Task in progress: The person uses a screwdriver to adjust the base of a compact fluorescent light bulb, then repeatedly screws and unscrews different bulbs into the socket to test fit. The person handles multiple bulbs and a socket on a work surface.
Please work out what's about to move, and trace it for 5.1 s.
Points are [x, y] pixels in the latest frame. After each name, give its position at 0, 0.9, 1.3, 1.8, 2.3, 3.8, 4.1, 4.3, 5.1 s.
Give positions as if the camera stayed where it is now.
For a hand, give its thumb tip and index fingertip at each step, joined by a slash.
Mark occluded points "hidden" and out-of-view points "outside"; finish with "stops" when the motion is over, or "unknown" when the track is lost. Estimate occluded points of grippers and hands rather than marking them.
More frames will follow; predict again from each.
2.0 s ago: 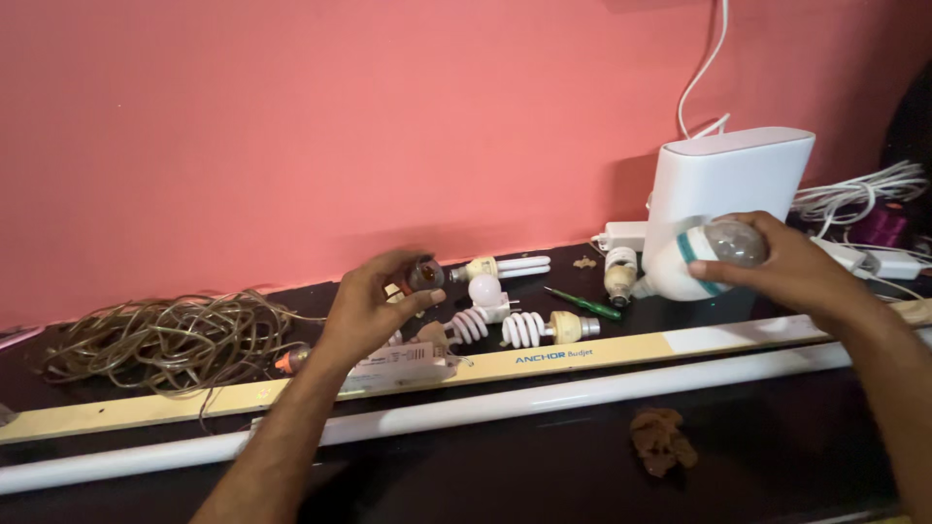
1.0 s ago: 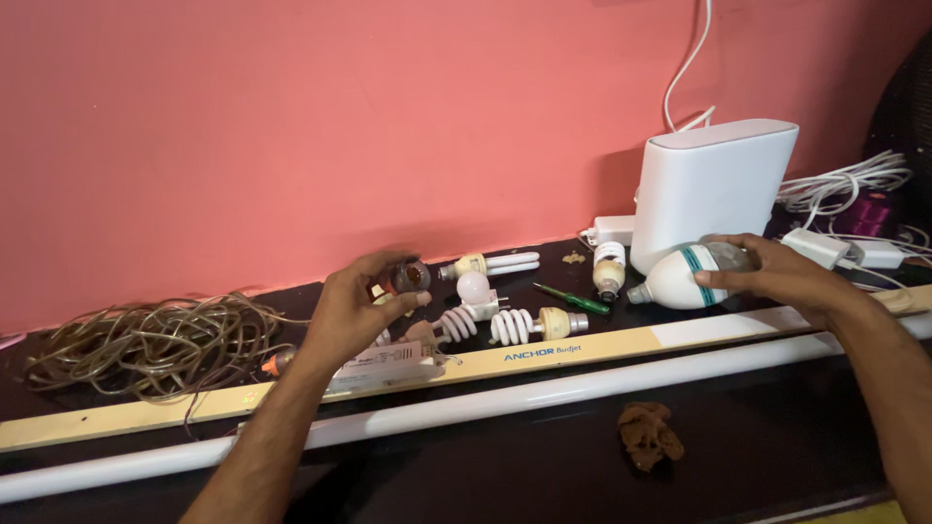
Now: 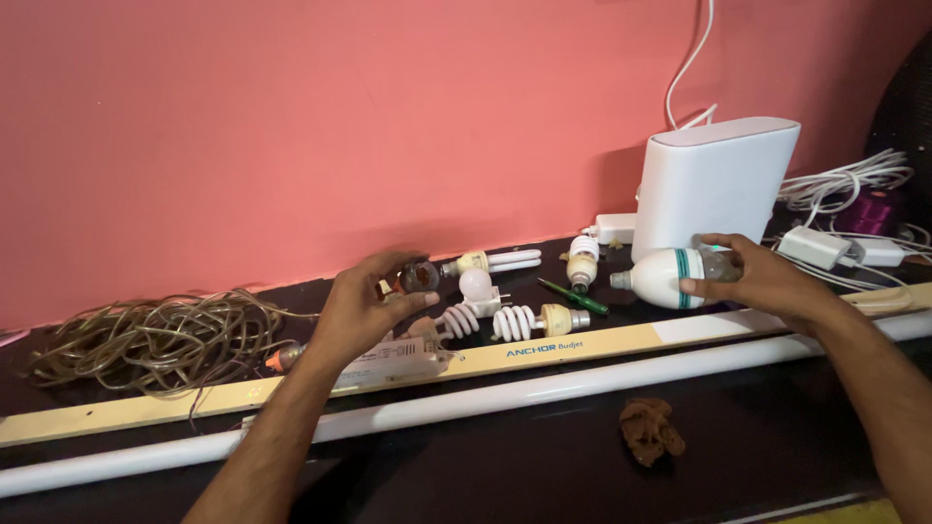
large white bulb with teal band: [676, 278] [637, 299] stops
green tester screwdriver: [575, 297] [563, 297] [562, 281] [470, 224] [433, 246] [395, 305] [395, 307] [401, 306] [405, 293]
grey and orange bulb socket: [419, 277] [415, 274] [420, 274] [392, 248] [353, 250] [356, 268] [359, 267] [363, 266] [368, 268]
left hand: [434, 302]/[422, 258] [436, 297]/[427, 257] [435, 298]/[425, 253] [398, 246]/[406, 256] [337, 241]/[356, 247] [340, 258]/[374, 254] [342, 257]/[376, 252] [344, 254]/[376, 248] [361, 252]/[377, 271]
right hand: [681, 288]/[710, 243] [590, 309]/[595, 300] [583, 289]/[583, 276] [509, 222]/[492, 240] [461, 258]/[441, 243] [415, 337]/[408, 289] [417, 340]/[409, 289] [419, 324]/[415, 291] [422, 311]/[421, 288]

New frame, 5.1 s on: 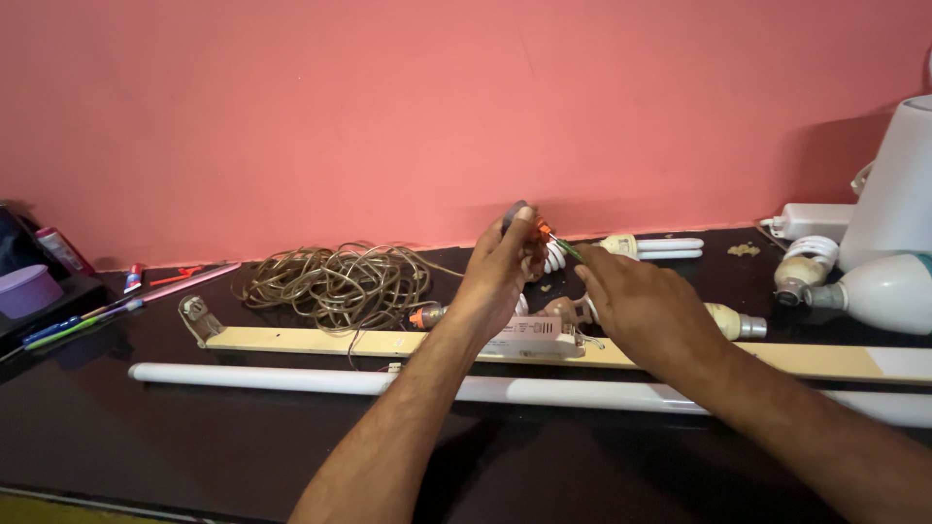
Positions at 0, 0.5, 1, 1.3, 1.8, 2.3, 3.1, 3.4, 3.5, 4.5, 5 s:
green tester screwdriver: [575, 253] [573, 249] [565, 243] [563, 233] [579, 241] [574, 257] [574, 257] [573, 255] [573, 253] [588, 243] [597, 256]
left hand: [526, 208]/[538, 229] [519, 211]/[533, 223] [518, 210]/[535, 220] [509, 205]/[534, 211] [508, 210]/[542, 215] [507, 213]/[541, 216] [506, 211]/[539, 214] [508, 209]/[537, 212] [509, 209]/[537, 211] [516, 208]/[538, 231] [519, 210]/[541, 222]
right hand: [584, 275]/[584, 251] [581, 264]/[580, 240] [596, 294]/[573, 234] [624, 271]/[580, 224] [590, 261]/[584, 224] [582, 269]/[589, 258] [582, 272]/[592, 261] [583, 269]/[592, 259] [583, 267]/[595, 262] [612, 251]/[607, 240] [593, 266]/[595, 245]

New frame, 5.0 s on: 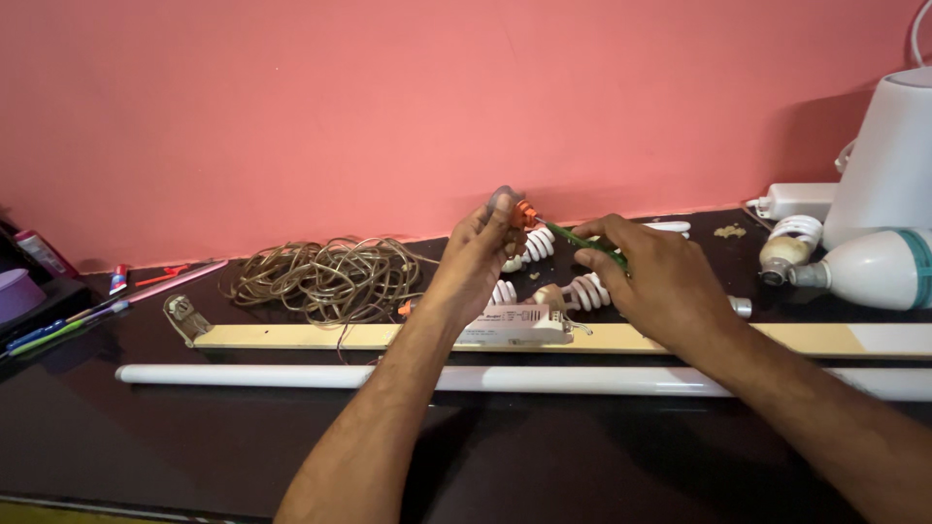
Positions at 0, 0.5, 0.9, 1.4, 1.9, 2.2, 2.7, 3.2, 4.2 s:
green tester screwdriver: [582, 242] [571, 240] [571, 233] [615, 211] [602, 228] [607, 225] [608, 232] [607, 231] [600, 231]
grey and orange bulb socket: [517, 210] [520, 211] [519, 212] [548, 224] [557, 235] stops
left hand: [502, 197]/[526, 208] [508, 198]/[528, 215] [508, 202]/[529, 217] [549, 239]/[550, 199] [558, 259]/[563, 208] [560, 252]/[571, 207] [549, 254]/[561, 204] [558, 248]/[563, 203] [558, 233]/[570, 217]
right hand: [578, 252]/[580, 230] [581, 255]/[575, 245] [592, 259]/[586, 235] [594, 236]/[604, 235] [585, 248]/[596, 246] [591, 236]/[600, 241] [582, 246]/[590, 236] [585, 245]/[596, 238] [586, 242]/[596, 245]

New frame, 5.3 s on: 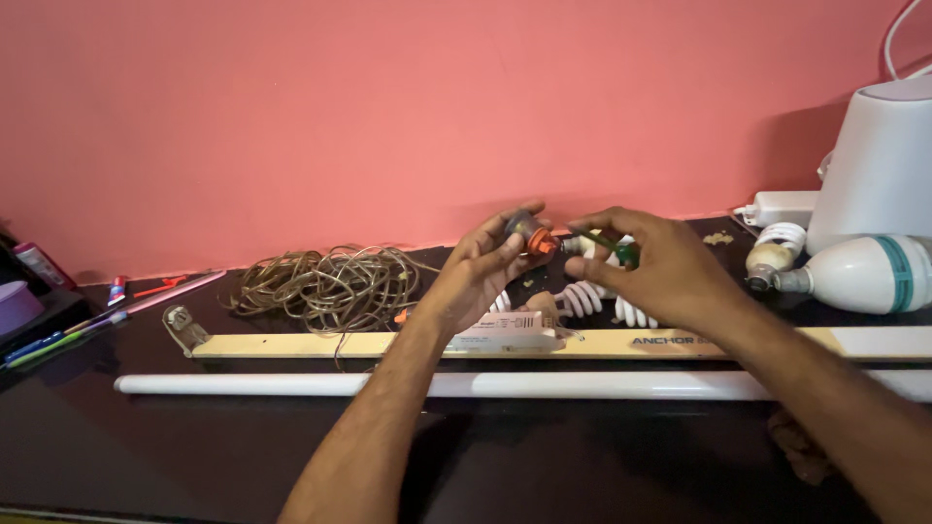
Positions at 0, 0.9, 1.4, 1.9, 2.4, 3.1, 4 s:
green tester screwdriver: [606, 243] [578, 258] [589, 232] [605, 210] [617, 216] [635, 174] [693, 140]
grey and orange bulb socket: [532, 234] [547, 236] [555, 241] [547, 220] [574, 234] [553, 224] [557, 230]
left hand: [519, 239]/[536, 204] [543, 245]/[547, 215] [540, 239]/[545, 227] [546, 234]/[539, 190] [583, 255]/[575, 223] [554, 241]/[555, 231] [552, 245]/[559, 212]
right hand: [568, 267]/[582, 231] [547, 271]/[571, 217] [561, 253]/[547, 249] [561, 223]/[551, 219] [580, 227]/[580, 209] [652, 201]/[646, 192] [715, 131]/[739, 91]

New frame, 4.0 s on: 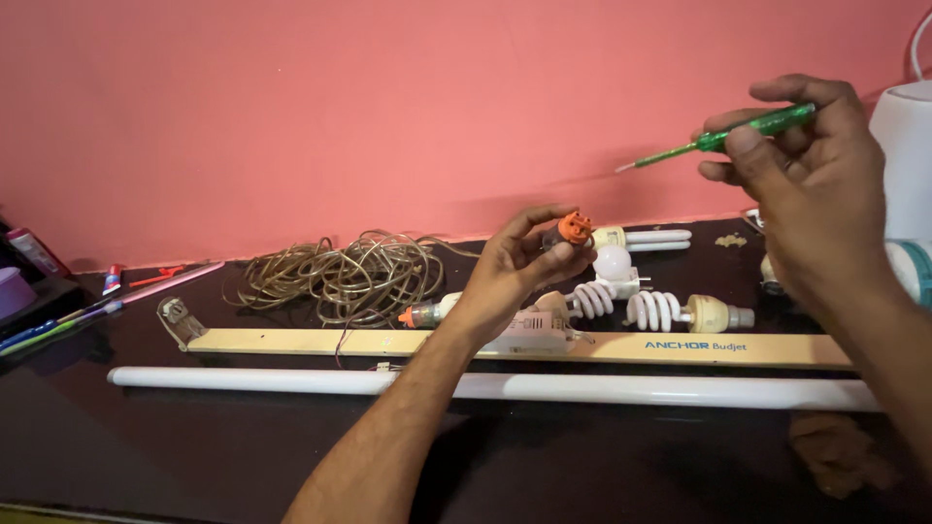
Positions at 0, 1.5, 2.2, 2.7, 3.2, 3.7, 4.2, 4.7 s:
green tester screwdriver: [717, 140] [653, 206] [678, 180] [678, 179] [682, 172] [675, 156] stops
grey and orange bulb socket: [569, 230] [581, 250] [594, 253] [596, 256] [602, 256] [580, 227] [585, 233] [589, 234]
left hand: [564, 246]/[571, 212] [579, 272]/[586, 230] [587, 267]/[598, 235] [590, 269]/[600, 239] [588, 263]/[607, 240] [569, 241]/[583, 209] [580, 244]/[590, 216] [585, 246]/[594, 217]
right hand: [741, 131]/[768, 90] [654, 219]/[710, 168] [683, 166]/[734, 128] [688, 160]/[731, 119] [692, 159]/[737, 117] [705, 151]/[749, 101] [704, 147]/[733, 124] [711, 141]/[741, 105]

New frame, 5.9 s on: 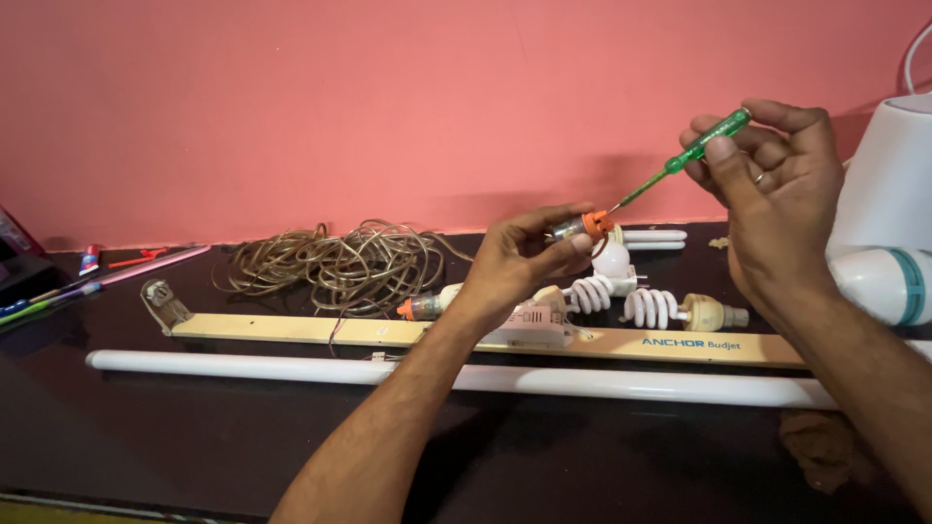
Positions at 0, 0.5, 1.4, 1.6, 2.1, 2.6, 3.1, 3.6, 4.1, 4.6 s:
green tester screwdriver: [680, 160] [678, 160] [680, 160] [677, 156] [677, 159] [677, 157] [696, 144] [641, 225] [648, 219] [664, 213]
grey and orange bulb socket: [585, 227] [585, 225] [582, 224] [584, 224] [581, 225] [575, 220] [564, 214] [568, 221] [581, 204] [597, 196]
left hand: [584, 240]/[593, 210] [580, 241]/[591, 206] [580, 237]/[588, 206] [580, 239]/[588, 206] [576, 240]/[586, 204] [573, 232]/[582, 201] [564, 227]/[574, 193] [565, 242]/[564, 198] [520, 200]/[524, 186] [522, 261]/[514, 247]
right hand: [716, 140]/[750, 108] [723, 144]/[755, 119] [708, 125]/[750, 108] [718, 145]/[753, 118] [701, 125]/[749, 108] [707, 132]/[751, 102] [740, 137]/[773, 95] [582, 227]/[585, 201] [594, 223]/[599, 204] [608, 211]/[615, 190]

